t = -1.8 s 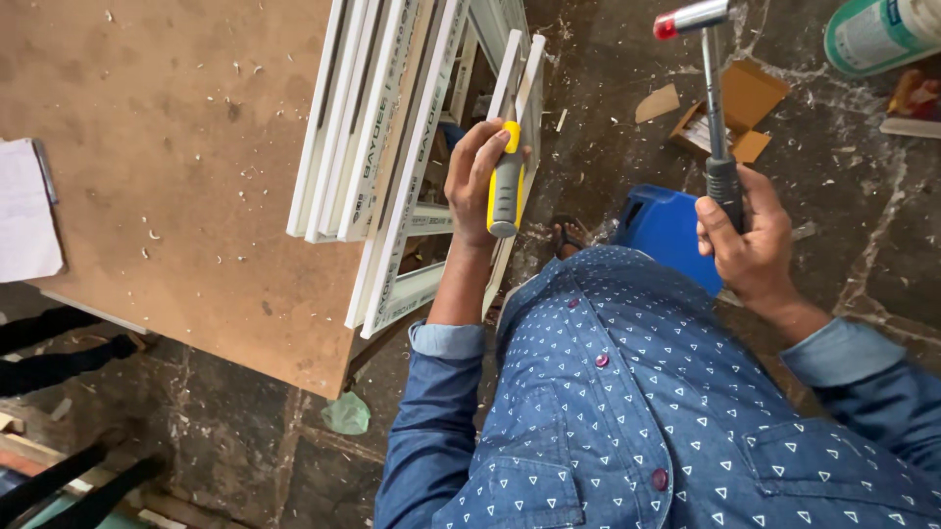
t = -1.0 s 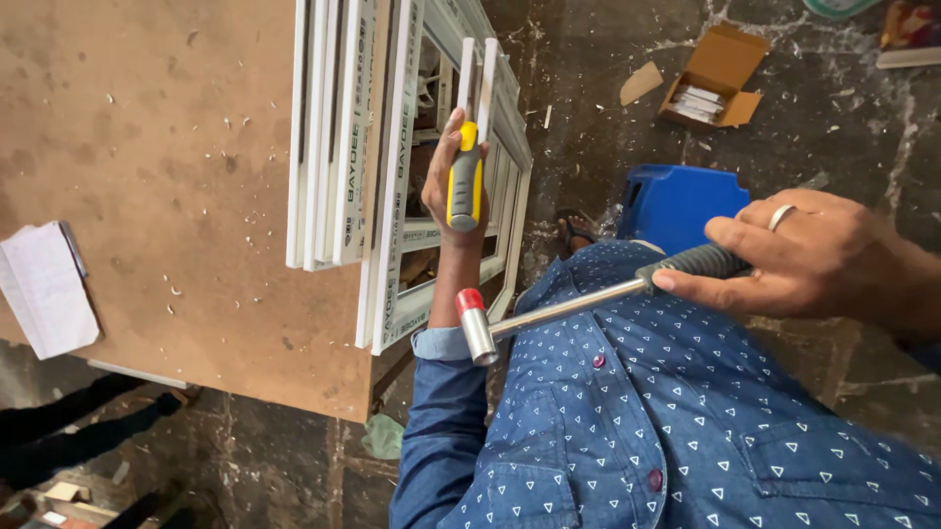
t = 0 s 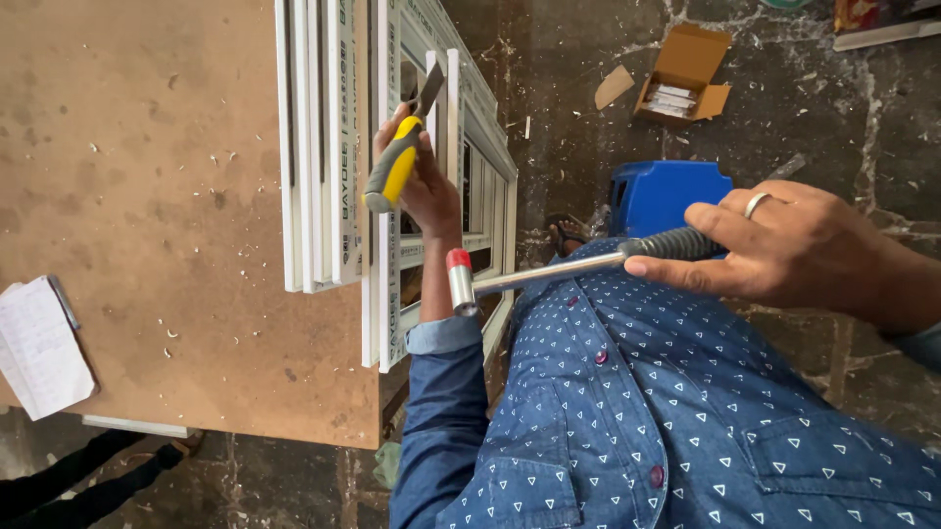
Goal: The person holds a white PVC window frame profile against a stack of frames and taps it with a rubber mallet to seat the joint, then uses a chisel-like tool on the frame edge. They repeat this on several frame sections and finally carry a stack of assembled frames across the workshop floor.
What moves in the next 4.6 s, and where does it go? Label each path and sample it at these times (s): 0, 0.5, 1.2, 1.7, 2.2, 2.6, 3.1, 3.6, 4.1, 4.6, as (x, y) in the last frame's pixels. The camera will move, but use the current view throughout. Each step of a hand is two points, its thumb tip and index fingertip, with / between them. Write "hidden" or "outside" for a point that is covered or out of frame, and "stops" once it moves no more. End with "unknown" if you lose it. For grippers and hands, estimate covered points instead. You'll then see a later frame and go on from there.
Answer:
red-tipped steel mallet: (595, 264) (593, 272) (592, 275) (595, 267) (606, 163) (589, 204) (588, 258) (560, 306) (528, 263) (546, 282)
yellow and grey chisel: (407, 137) (435, 140) (438, 139) (445, 135) (447, 130) (454, 124) (453, 130) (429, 135) (427, 134) (413, 152)
left hand: (423, 135)/(401, 113) (448, 138)/(410, 116) (454, 137)/(423, 118) (463, 134)/(434, 117) (467, 133)/(436, 114) (463, 125)/(439, 110) (465, 131)/(442, 112) (445, 132)/(421, 115) (445, 131)/(420, 114) (427, 151)/(399, 140)
right hand: (699, 246)/(624, 278) (691, 255)/(625, 283) (690, 258)/(624, 284) (692, 256)/(630, 279) (699, 201)/(627, 193) (684, 221)/(612, 218) (676, 239)/(627, 254) (631, 255)/(586, 295) (621, 239)/(556, 263) (639, 259)/(592, 284)

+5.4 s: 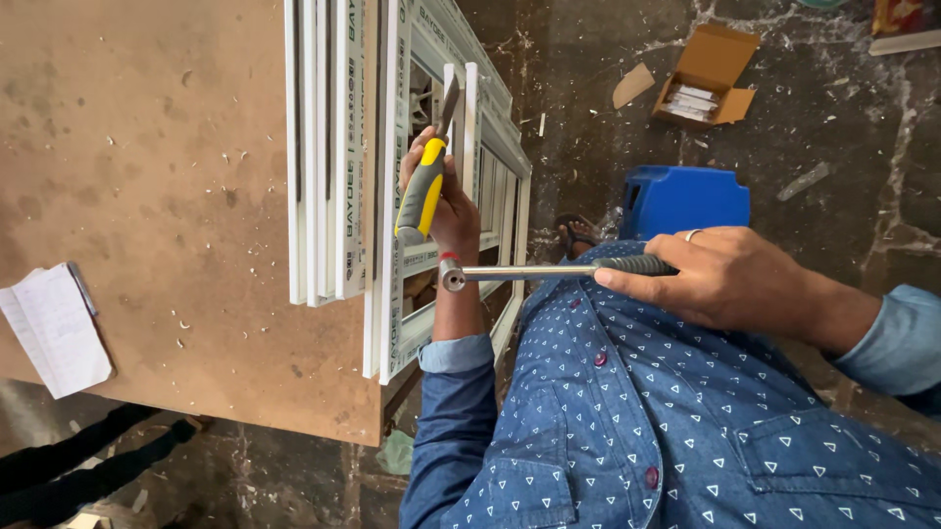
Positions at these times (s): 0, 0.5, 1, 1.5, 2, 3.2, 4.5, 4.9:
red-tipped steel mallet: (573, 270) (592, 252) (613, 240) (601, 239) (478, 208) (644, 76) (596, 129) (613, 131)
yellow and grey chisel: (431, 159) (433, 157) (387, 136) (394, 138) (392, 122) (397, 140) (397, 110) (401, 119)
white PVC window frame: (463, 235) (442, 237) stops
left hand: (448, 157)/(421, 144) (450, 142)/(423, 128) (408, 125)/(390, 112) (413, 125)/(399, 121) (411, 105)/(397, 102) (416, 125)/(399, 127) (417, 97)/(400, 93) (420, 105)/(402, 103)
right hand: (649, 285)/(598, 281) (675, 276)/(622, 264) (685, 280)/(643, 250) (672, 278)/(630, 246) (606, 180)/(517, 222) (681, 160)/(688, 97) (650, 194)/(639, 139) (660, 198)/(655, 145)

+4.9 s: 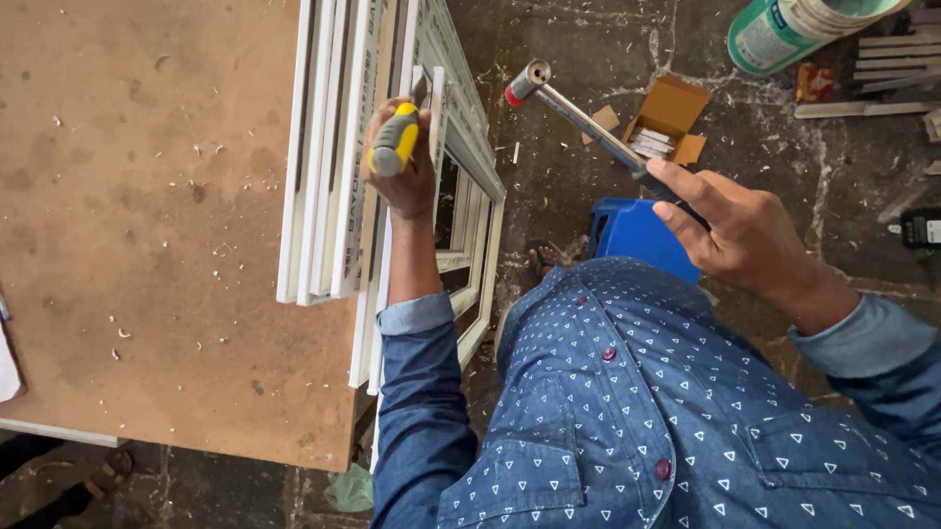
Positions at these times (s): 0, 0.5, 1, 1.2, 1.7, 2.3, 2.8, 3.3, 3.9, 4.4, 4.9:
red-tipped steel mallet: (616, 147) (617, 151) (612, 154) (612, 150) (610, 153) (586, 165) (516, 173) (428, 199) (429, 110) (520, 61) (653, 134)
yellow and grey chisel: (403, 122) (394, 131) (400, 132) (404, 135) (400, 133) (394, 127) (411, 108) (379, 108) (376, 92) (376, 108) (366, 138)
left hand: (424, 110)/(405, 107) (417, 122)/(398, 113) (421, 119)/(403, 116) (425, 122)/(393, 115) (422, 123)/(397, 116) (417, 114)/(403, 113) (439, 89)/(413, 81) (404, 92)/(390, 89) (395, 79)/(384, 69) (399, 96)/(387, 87) (389, 131)/(369, 124)
right hand: (657, 213)/(656, 162) (653, 218)/(653, 166) (651, 218)/(648, 167) (651, 216)/(648, 164) (649, 218)/(649, 165) (642, 226)/(634, 168) (584, 202)/(547, 143) (554, 214)/(518, 145) (537, 154)/(494, 83) (609, 152)/(613, 66) (673, 193)/(677, 170)

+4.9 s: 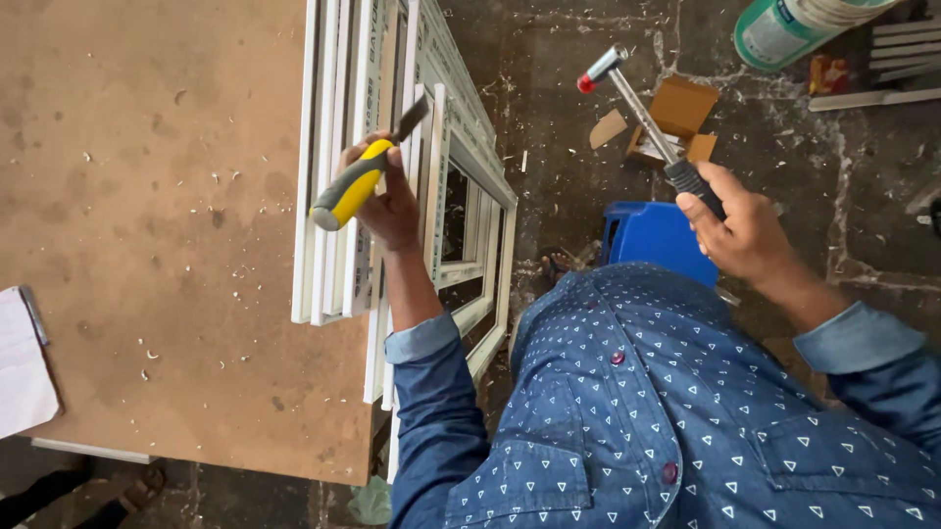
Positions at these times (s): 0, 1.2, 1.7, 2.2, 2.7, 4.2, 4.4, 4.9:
red-tipped steel mallet: (657, 140) (360, 169) (410, 140) (512, 33) (475, 86) (509, 166) (482, 202) (485, 216)
yellow and grey chisel: (373, 159) (373, 114) (390, 112) (379, 128) (400, 124) (423, 387) (428, 372) (432, 396)
white PVC window frame: (444, 257) (444, 257) (444, 257) (444, 257) (444, 257) (461, 285) stops
left hand: (395, 151)/(376, 145) (396, 117)/(386, 104) (409, 106)/(393, 95) (399, 118)/(384, 109) (419, 115)/(410, 111) (411, 338)/(402, 351) (434, 374)/(402, 364) (448, 397)/(410, 390)
right hand: (681, 198)/(684, 174) (530, 128)/(429, 152) (520, 137)/(417, 110) (606, 99)/(560, 25) (611, 162)/(554, 93) (555, 206)/(539, 184) (534, 214)/(520, 208) (534, 216)/(525, 216)

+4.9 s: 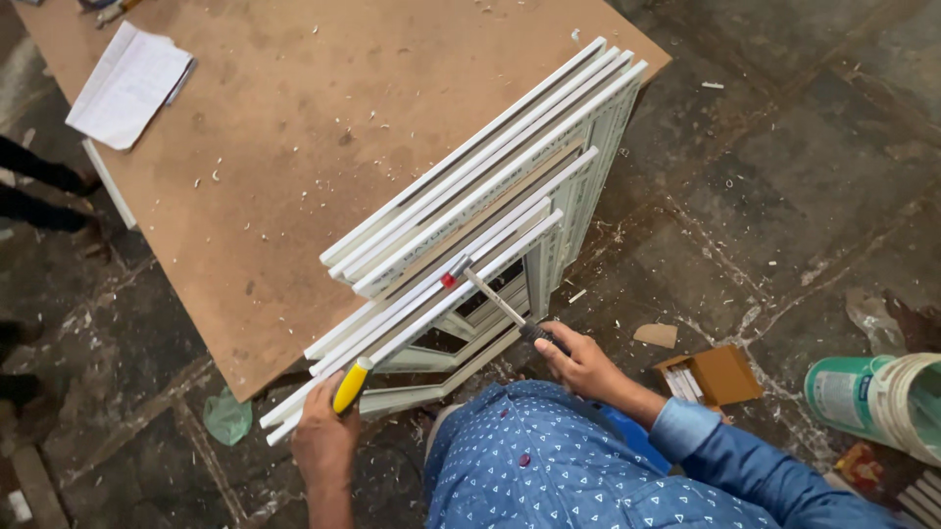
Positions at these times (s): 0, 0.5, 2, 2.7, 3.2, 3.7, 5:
red-tipped steel mallet: (509, 312) (517, 309) (529, 313) (522, 283) (578, 207) (575, 204) (517, 206)
yellow and grey chisel: (347, 391) (444, 405) (421, 378) (402, 336) (378, 315) (353, 312) (369, 330)
white PVC window frame: (441, 341) (454, 323) (444, 327) stops
left hand: (356, 404)/(338, 371) (436, 407)/(432, 375) (446, 363)/(435, 355) (417, 307)/(404, 303) (402, 296)/(372, 283) (373, 285)/(339, 283) (392, 312)/(363, 304)
right hand: (540, 346)/(535, 339) (547, 357)/(545, 343) (549, 382)/(557, 360) (552, 329)/(553, 306) (573, 252)/(580, 218) (571, 232)/(566, 217) (539, 262)/(543, 254)

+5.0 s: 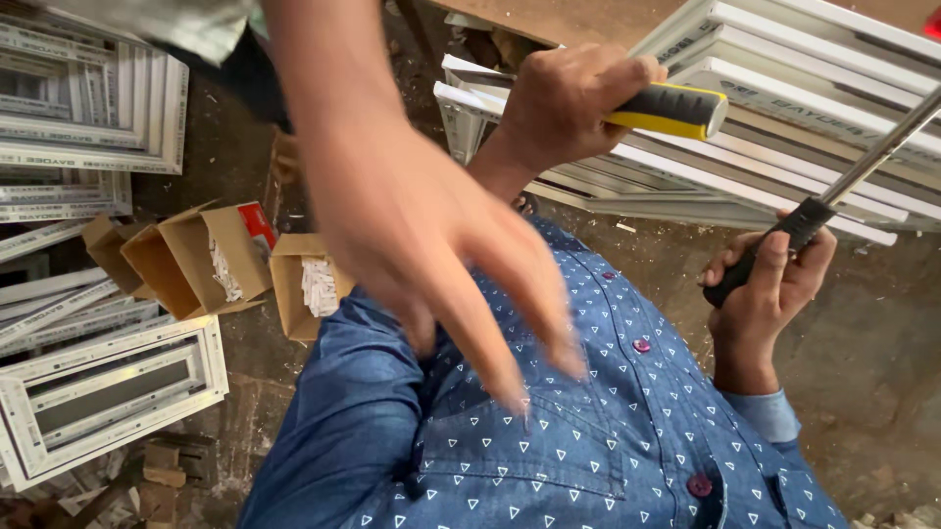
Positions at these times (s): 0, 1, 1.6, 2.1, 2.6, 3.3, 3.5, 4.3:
red-tipped steel mallet: (853, 173) (782, 184) (777, 182) (774, 171) (773, 170) (764, 175) (762, 175) (743, 186)
yellow and grey chisel: (603, 98) (610, 113) (590, 126) (584, 118) (581, 111) (583, 98) (583, 99) (584, 89)
left hand: (634, 107)/(651, 73) (636, 124)/(654, 89) (632, 129)/(634, 103) (608, 129)/(618, 93) (632, 107)/(618, 83) (634, 98)/(621, 70) (640, 98)/(624, 75) (646, 83)/(621, 63)
right hand: (782, 234)/(783, 229) (681, 255)/(712, 244) (689, 249)/(709, 244) (690, 242)/(711, 236) (690, 243)/(713, 236) (684, 250)/(708, 244) (682, 253)/(708, 243) (675, 258)/(697, 244)

